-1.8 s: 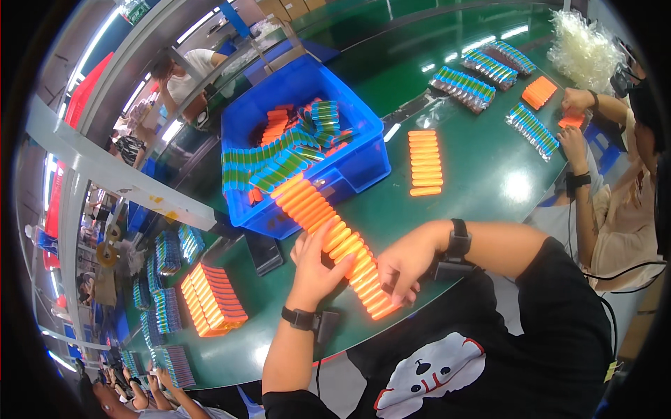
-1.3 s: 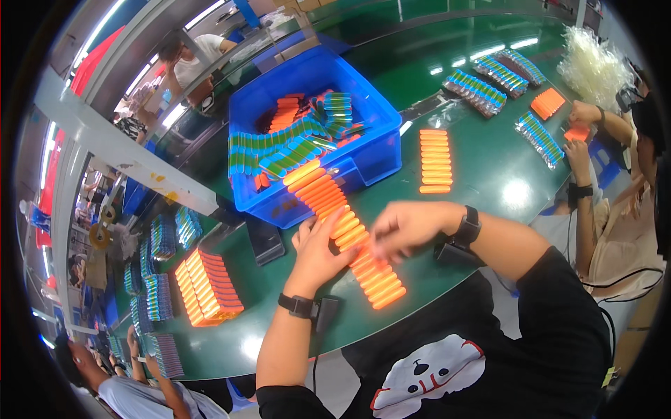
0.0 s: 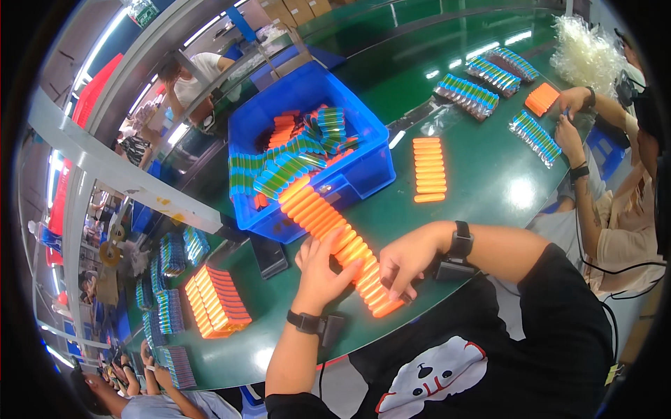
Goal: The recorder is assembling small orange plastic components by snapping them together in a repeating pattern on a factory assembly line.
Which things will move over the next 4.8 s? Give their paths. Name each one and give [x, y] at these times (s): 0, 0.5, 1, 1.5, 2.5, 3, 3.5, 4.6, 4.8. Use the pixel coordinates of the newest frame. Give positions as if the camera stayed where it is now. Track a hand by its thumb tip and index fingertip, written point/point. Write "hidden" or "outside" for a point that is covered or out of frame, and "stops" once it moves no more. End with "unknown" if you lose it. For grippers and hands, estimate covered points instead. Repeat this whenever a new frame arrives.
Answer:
long strip of linked orange packets: [329, 226] [329, 226] [322, 214] [311, 206] [332, 222] [328, 214] [330, 215] [328, 210] [325, 210]
small black thread snips: hidden hidden hidden [375, 218] [370, 228] [368, 233] [373, 221] hidden hidden
right hand: [392, 300]/[399, 301] [394, 293]/[400, 293] [357, 248]/[351, 246] [364, 234]/[362, 232] [403, 312]/[411, 311] [357, 245]/[350, 241] [366, 230]/[362, 227] stops

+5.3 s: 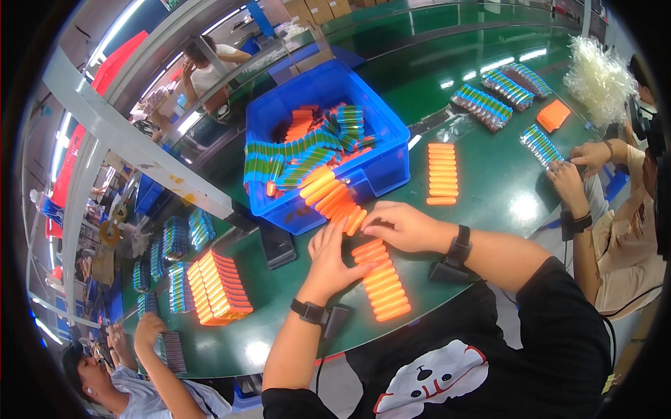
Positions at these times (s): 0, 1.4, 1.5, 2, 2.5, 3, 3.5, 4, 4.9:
long strip of linked orange packets: [332, 199] [346, 203] [345, 202] [339, 199] [345, 217] [343, 216] [339, 207] [336, 202] [343, 216]
left hand: [370, 264]/[345, 219] [374, 266]/[361, 225] [375, 268]/[361, 226] [368, 260]/[348, 220] [371, 274]/[360, 230] [371, 269]/[358, 235] [372, 269]/[351, 223] stops
right hand: [369, 233]/[365, 229] [373, 242]/[366, 240] [371, 244]/[364, 239] [377, 226]/[375, 224] [385, 282]/[391, 286] [400, 301]/[408, 304] [367, 242]/[359, 239] [377, 229]/[374, 228] [404, 303]/[411, 305]

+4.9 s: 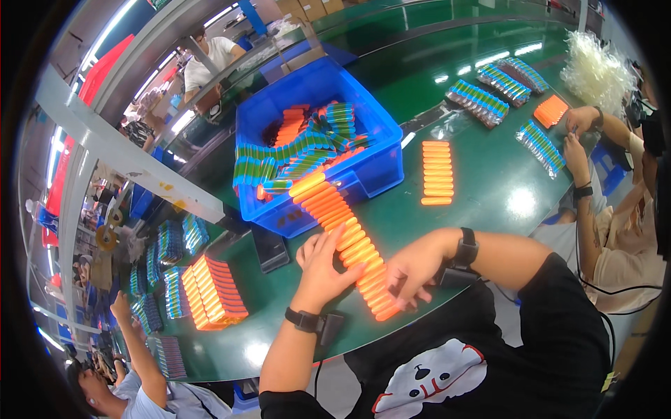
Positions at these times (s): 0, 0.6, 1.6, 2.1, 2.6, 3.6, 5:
long strip of linked orange packets: [335, 218] [330, 208] [333, 217] [330, 209] [323, 202] [334, 217] [338, 218]
small black thread snips: hidden hidden hidden [373, 229] [383, 215] hidden hidden
right hand: [399, 306]/[407, 307] [361, 244]/[353, 241] [397, 304]/[403, 308] [361, 238]/[355, 236] [372, 226]/[369, 225] [404, 303]/[411, 305] [387, 297]/[390, 301]

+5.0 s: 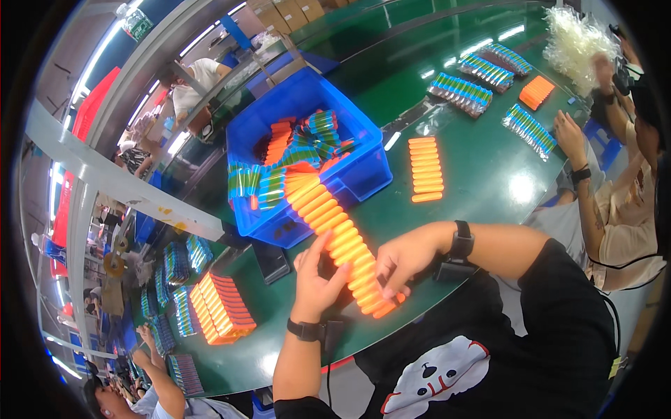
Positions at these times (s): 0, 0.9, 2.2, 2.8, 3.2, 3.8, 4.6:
long strip of linked orange packets: [330, 225] [329, 227] [317, 207] [319, 200] [322, 198] stops
small black thread snips: hidden hidden hidden hidden [393, 239] [405, 248] [405, 248]
left hand: [349, 270]/[329, 235] [360, 266]/[344, 238] [362, 267]/[340, 224] stops
right hand: [385, 297]/[390, 301] [402, 294]/[406, 298] [395, 322]/[398, 323] [389, 329]/[391, 324] [388, 253]/[386, 243] [396, 314]/[393, 301] [402, 318]/[396, 305]

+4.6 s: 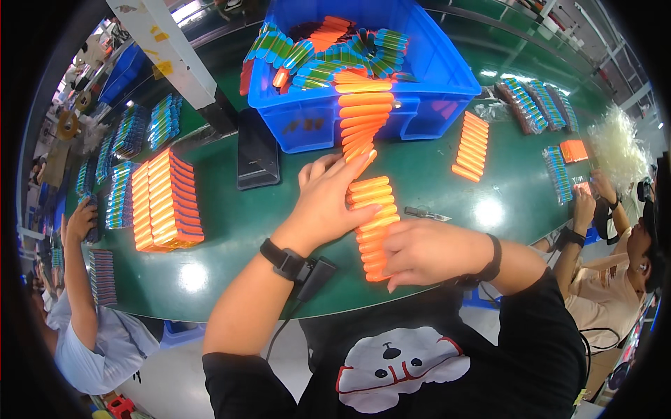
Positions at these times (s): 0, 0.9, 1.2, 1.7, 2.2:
long strip of linked orange packets: [364, 115] [344, 120] [349, 132] [366, 148] [360, 144]
small black thread snips: [426, 214] [407, 205] [419, 172] hidden hidden
left hand: [372, 211]/[372, 153] [365, 213]/[359, 154] [366, 218]/[364, 175] [369, 231]/[372, 189] [363, 210]/[358, 174]
right hand: [397, 290]/[395, 273] [418, 218]/[406, 201] [413, 183]/[400, 186] [400, 247]/[399, 247] [409, 291]/[409, 293]

